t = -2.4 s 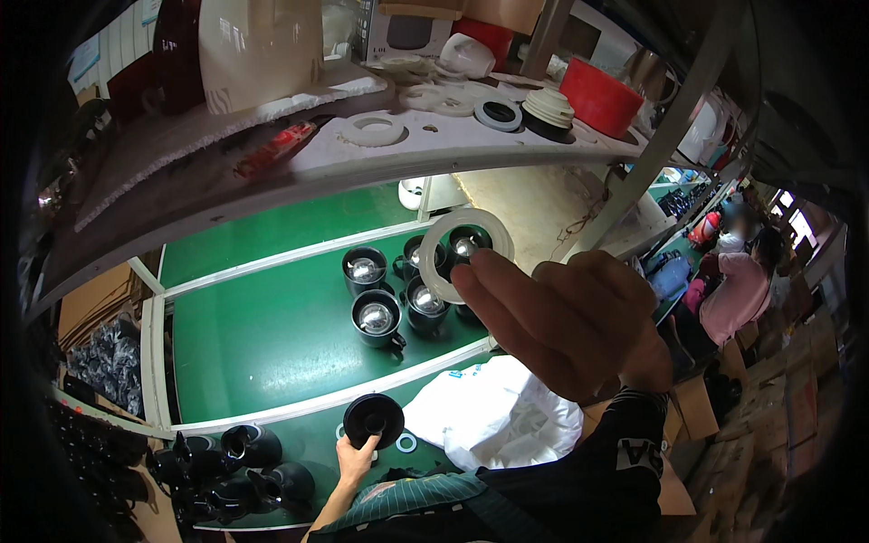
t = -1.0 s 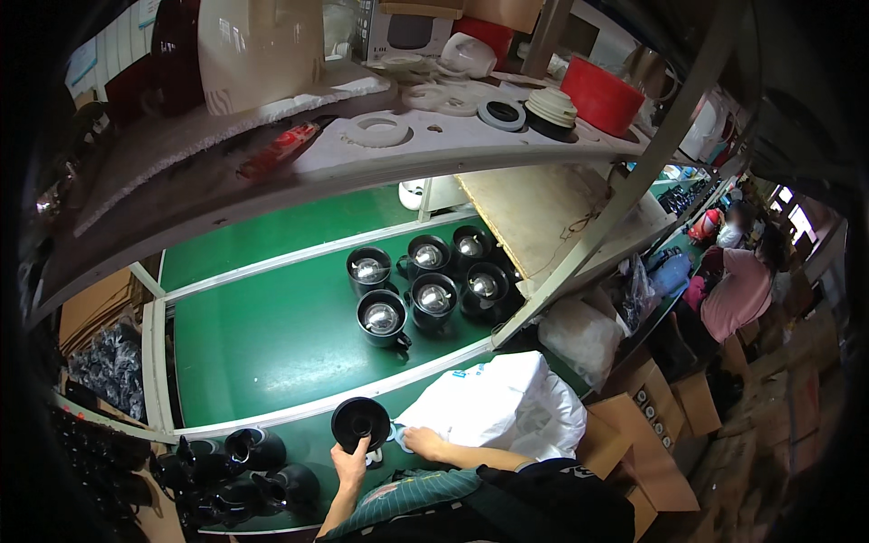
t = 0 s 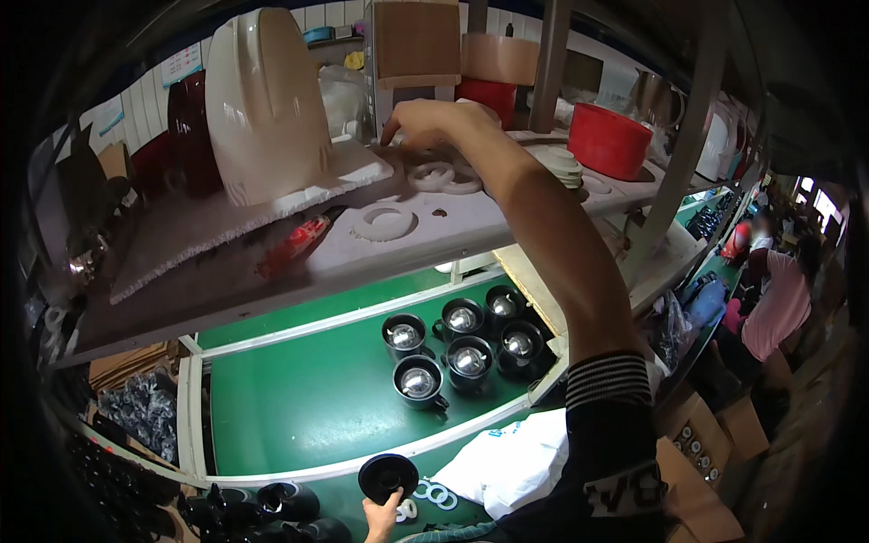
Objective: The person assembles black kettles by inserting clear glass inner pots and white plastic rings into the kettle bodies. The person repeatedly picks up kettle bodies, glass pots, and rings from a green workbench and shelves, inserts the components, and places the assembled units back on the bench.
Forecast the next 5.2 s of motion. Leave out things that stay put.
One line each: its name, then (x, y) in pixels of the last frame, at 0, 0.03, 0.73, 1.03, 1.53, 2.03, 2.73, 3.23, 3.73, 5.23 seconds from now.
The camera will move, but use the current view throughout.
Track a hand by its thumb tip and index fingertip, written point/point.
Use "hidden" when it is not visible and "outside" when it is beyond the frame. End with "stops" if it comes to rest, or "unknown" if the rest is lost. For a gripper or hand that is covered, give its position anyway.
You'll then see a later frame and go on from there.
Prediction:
black round plastic kettle base: (388, 478) (384, 478) (391, 482) (393, 476) (394, 478) (398, 475) (399, 475) (397, 477) (400, 475) (440, 517)
large translucent plastic ring: hidden hidden (405, 126) (418, 113) (391, 143) (398, 152) (398, 152) (398, 152) (398, 152) hidden
white plastic ring: hidden hidden hidden hidden hidden hidden (432, 131) (434, 127) (420, 107) hidden
left hand: (398, 488)/(393, 486) (396, 489)/(391, 486) (401, 494)/(397, 493) (403, 489)/(398, 487) (405, 490)/(401, 488) (406, 488)/(402, 486) (406, 488)/(402, 486) (405, 490)/(401, 488) (408, 489)/(403, 486) (428, 510)/(423, 493)
right hand: (405, 145)/(395, 138) (394, 146)/(385, 140) (411, 124)/(407, 118) (414, 123)/(412, 113) (407, 111)/(403, 100) (440, 135)/(428, 131) (430, 117)/(421, 113) (442, 124)/(433, 121) (438, 103)/(438, 110) (515, 507)/(470, 520)

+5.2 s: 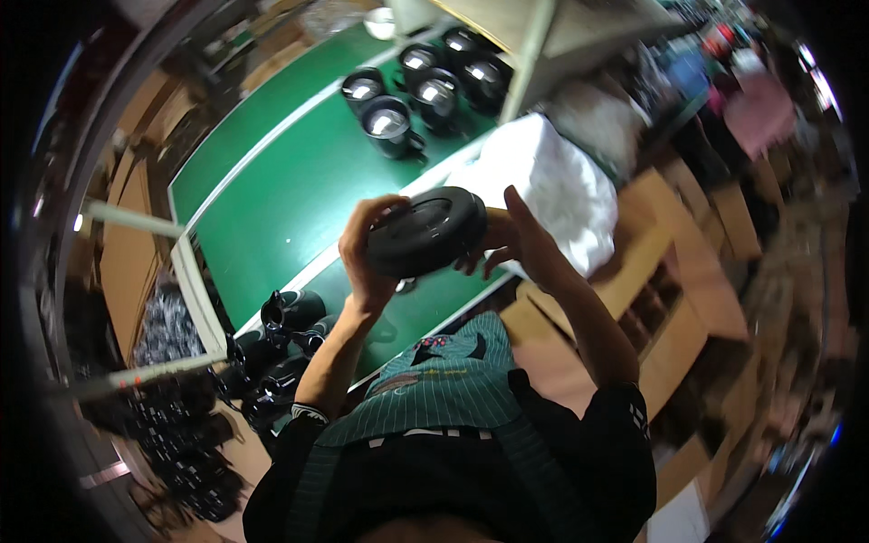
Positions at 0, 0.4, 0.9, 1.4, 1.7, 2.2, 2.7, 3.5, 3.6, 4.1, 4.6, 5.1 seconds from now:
black round plastic kettle base: (425, 232) (514, 358) (584, 499) (632, 492) (635, 490) (695, 436) (768, 324) (770, 302) (776, 292) (779, 247) (791, 196) hidden
cardboard box with dividers: (645, 299) (645, 299) (645, 299) (640, 326) (641, 319) (647, 325) stops
left hand: (410, 227)/(398, 203) (476, 324)/(477, 315) (564, 448)/(570, 444) (614, 418)/(625, 418) (604, 412)/(614, 413) (620, 400)/(620, 391) (671, 336)/(664, 329) (762, 271)/(758, 270) (767, 266)/(764, 264) (783, 230)/(781, 229) (775, 195)/(772, 193) (777, 216)/(773, 215)
right hand: (503, 192)/(460, 231) (542, 384)/(530, 365) (584, 501)/(580, 494) (634, 495)/(631, 493) (642, 487)/(636, 491) (703, 429)/(700, 433) (767, 327)/(770, 328) (773, 298)/(770, 304) (779, 287)/(776, 293) (781, 244)/(779, 252) (795, 195)/(792, 194) (776, 211)/(774, 213)

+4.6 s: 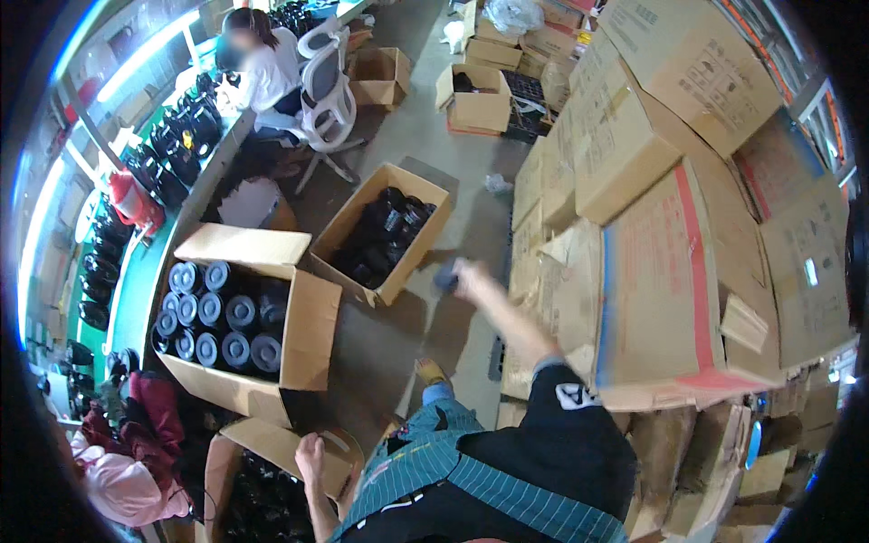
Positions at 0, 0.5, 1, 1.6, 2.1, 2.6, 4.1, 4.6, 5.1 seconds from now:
left hand: (322, 439)/(317, 434) (386, 432)/(379, 431) (423, 460)/(418, 461) outside/(447, 541) outside outside unknown
right hand: (460, 255)/(455, 258) (421, 357)/(429, 351) (456, 323)/(464, 327) (338, 510)/(356, 498) outside outside unknown

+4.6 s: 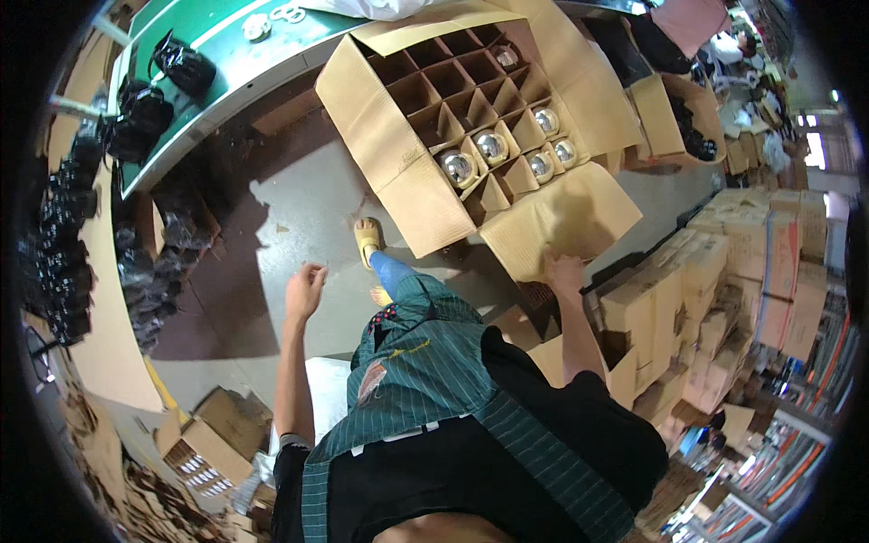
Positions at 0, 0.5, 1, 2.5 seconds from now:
cardboard box with dividers: (468, 129) (470, 128) (480, 109) (480, 109)
silvery glass inner pot: (458, 167) (458, 167) (456, 175) (295, 8)
left hand: (323, 271)/(319, 271) (279, 244)/(276, 246) (316, 127)/(316, 128) outside
right hand: (545, 249)/(561, 257) (508, 219)/(522, 218) (460, 189)/(456, 163) (308, 1)/(309, 10)

